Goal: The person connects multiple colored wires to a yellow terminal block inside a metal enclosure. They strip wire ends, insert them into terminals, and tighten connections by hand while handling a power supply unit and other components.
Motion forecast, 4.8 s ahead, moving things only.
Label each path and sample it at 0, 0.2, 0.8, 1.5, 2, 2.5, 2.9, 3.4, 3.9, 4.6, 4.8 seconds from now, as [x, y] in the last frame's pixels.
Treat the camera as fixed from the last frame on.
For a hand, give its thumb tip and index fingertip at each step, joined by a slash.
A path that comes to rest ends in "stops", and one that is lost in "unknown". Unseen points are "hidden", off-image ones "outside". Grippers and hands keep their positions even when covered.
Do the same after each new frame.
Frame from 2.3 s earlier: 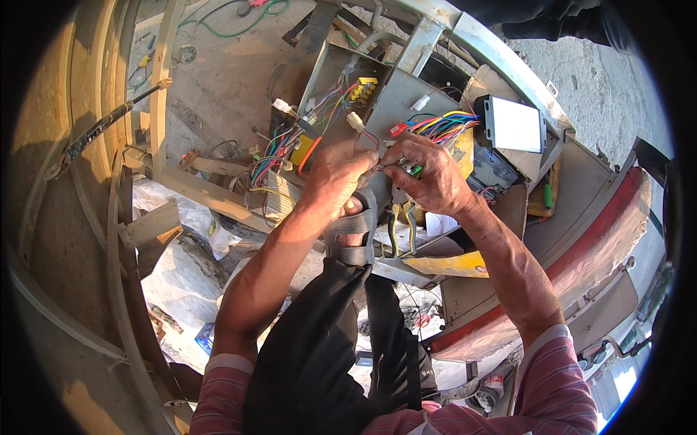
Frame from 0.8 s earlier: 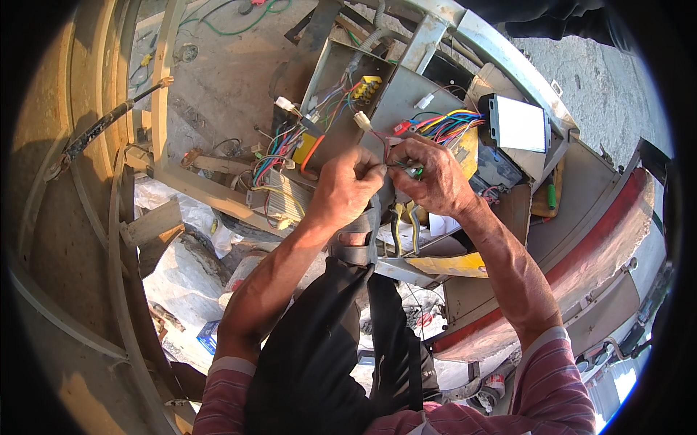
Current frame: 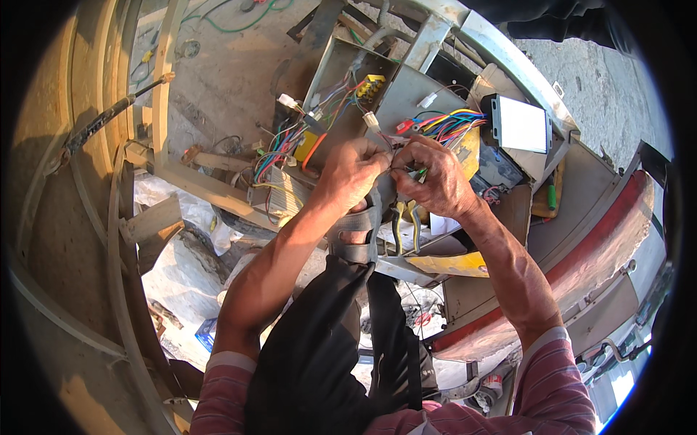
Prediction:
white connector with red wires: [370, 121] [369, 120] [343, 116] [312, 120] [320, 104] [307, 90] [306, 79] [307, 79] [315, 84] [326, 91] [329, 93]
yellow terminal block: [370, 87] [370, 87] [370, 87] [370, 87] [362, 89] [359, 101] stops
left hand: [389, 155]/[384, 163] [385, 155]/[384, 166] [358, 135]/[357, 144] [318, 147]/[319, 142] [301, 131]/[305, 126] [277, 110]/[288, 103] [264, 67]/[270, 61] [279, 60]/[273, 51] [352, 84]/[354, 73] [353, 78]/[353, 77] [339, 72]/[340, 65]
right hand: [400, 176]/[400, 168] [402, 177]/[403, 170] [413, 176]/[418, 173] [383, 113]/[377, 95] [374, 86]/[370, 75] [357, 83]/[361, 80] [359, 80]/[355, 80] [365, 83]/[360, 86] [365, 87]/[360, 84] [368, 89]/[368, 81] [367, 87]/[368, 82]

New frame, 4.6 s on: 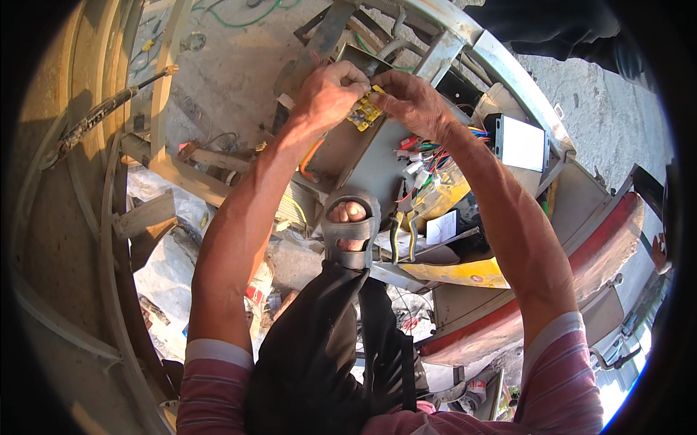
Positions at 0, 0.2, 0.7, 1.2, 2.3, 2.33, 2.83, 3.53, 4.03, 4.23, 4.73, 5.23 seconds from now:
white connector with red wires: [338, 99] [341, 101] [320, 91] stops
bundle of colored wires: [291, 153] [291, 153] [291, 153] [279, 161] [302, 181] [302, 182] [297, 188] [343, 183] [363, 195] [358, 186] [345, 186] [350, 182]
finned metal power supply unit: [293, 207] [293, 207] [293, 207] [293, 207] [302, 216] [302, 217] [299, 207] [306, 208] [312, 213] [312, 210] [321, 195] [319, 183]
left hand: [362, 86]/[362, 85] [350, 80]/[351, 73] [270, 135]/[269, 132] [282, 144]/[283, 156] [249, 157]/[260, 167] [247, 156]/[259, 165] [252, 131]/[268, 142] [243, 121]/[261, 141] [232, 132]/[251, 151] [228, 137]/[250, 154] [280, 205]/[295, 206] [337, 245]/[346, 226]

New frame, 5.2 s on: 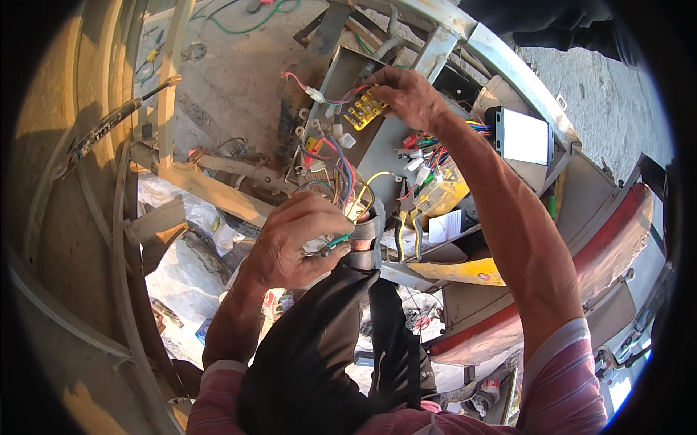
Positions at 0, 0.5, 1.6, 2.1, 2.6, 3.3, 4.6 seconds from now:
bundle of colored wires: [340, 183] [353, 164] [364, 156] [363, 158] [355, 162] [354, 165] [341, 168]
left hand: [337, 244]/[345, 226] [340, 231]/[365, 209] [382, 203]/[375, 190] [367, 189]/[361, 180] [373, 183]/[362, 167] [359, 185]/[358, 169] [369, 162]/[371, 183]

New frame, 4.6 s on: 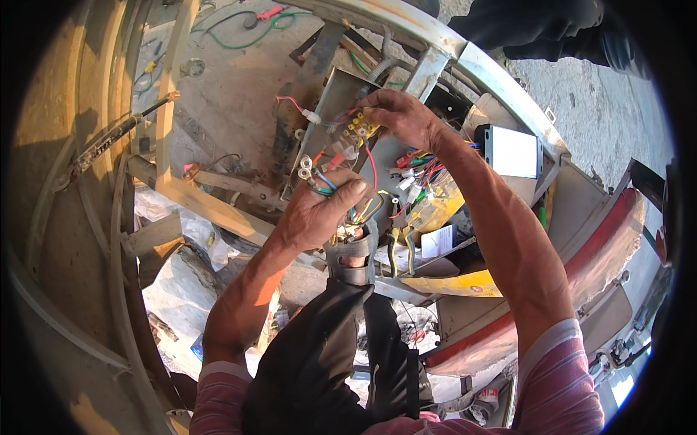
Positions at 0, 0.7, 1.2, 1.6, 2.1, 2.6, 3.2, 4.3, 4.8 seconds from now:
bundle of colored wires: [335, 187] [344, 183] [341, 184] [340, 179] [341, 198] [352, 195] [350, 173] stops
finned metal power supply unit: hidden hidden hidden hidden [299, 185] [305, 188] [319, 189] stops
left hand: [362, 183]/[365, 202] [355, 156]/[370, 169] [352, 156]/[363, 163] [362, 157]/[365, 168] [369, 198]/[366, 197] [366, 276]/[376, 209] [348, 130]/[328, 127] [354, 120]/[357, 117] [356, 114]/[355, 111]
right hand: [368, 118]/[357, 113] [370, 132]/[352, 113] [364, 141]/[348, 120] [365, 143]/[347, 122] [373, 138]/[358, 118] [376, 135]/[363, 111] [375, 138]/[359, 116] [373, 134]/[365, 106] [372, 146]/[382, 143]

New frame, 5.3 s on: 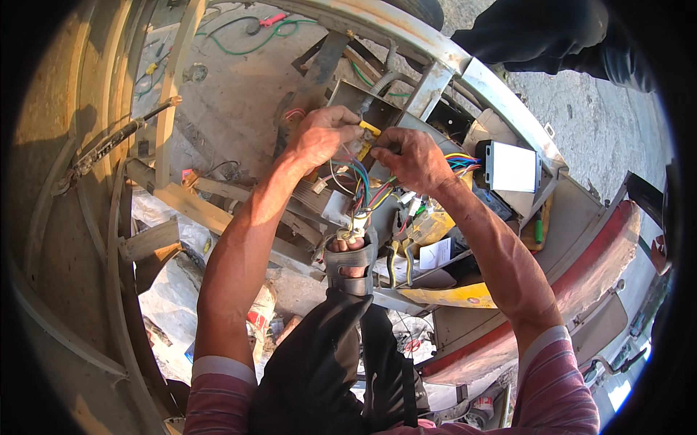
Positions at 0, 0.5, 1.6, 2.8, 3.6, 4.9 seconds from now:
bundle of colored wires: [362, 187] [362, 187] [362, 187] [370, 174] [384, 187] [392, 187]
finned metal power supply unit: [327, 201] [327, 201] [327, 201] [333, 211] [387, 251] [385, 260]
left hand: [359, 130]/[360, 127] [361, 134]/[360, 131] [355, 139]/[358, 129] [323, 220]/[328, 185] [394, 263]/[377, 229] [333, 196]/[346, 181]
right hand: [377, 154]/[380, 150] [379, 152]/[386, 153] [377, 147]/[380, 140] [379, 144]/[386, 140] stops

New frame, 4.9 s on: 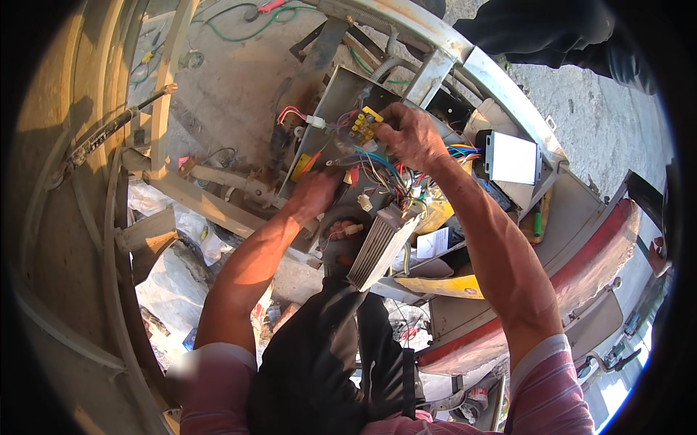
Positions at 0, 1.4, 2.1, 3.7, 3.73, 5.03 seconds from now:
left hand: [330, 183]/[344, 168] [361, 125]/[364, 118] stops

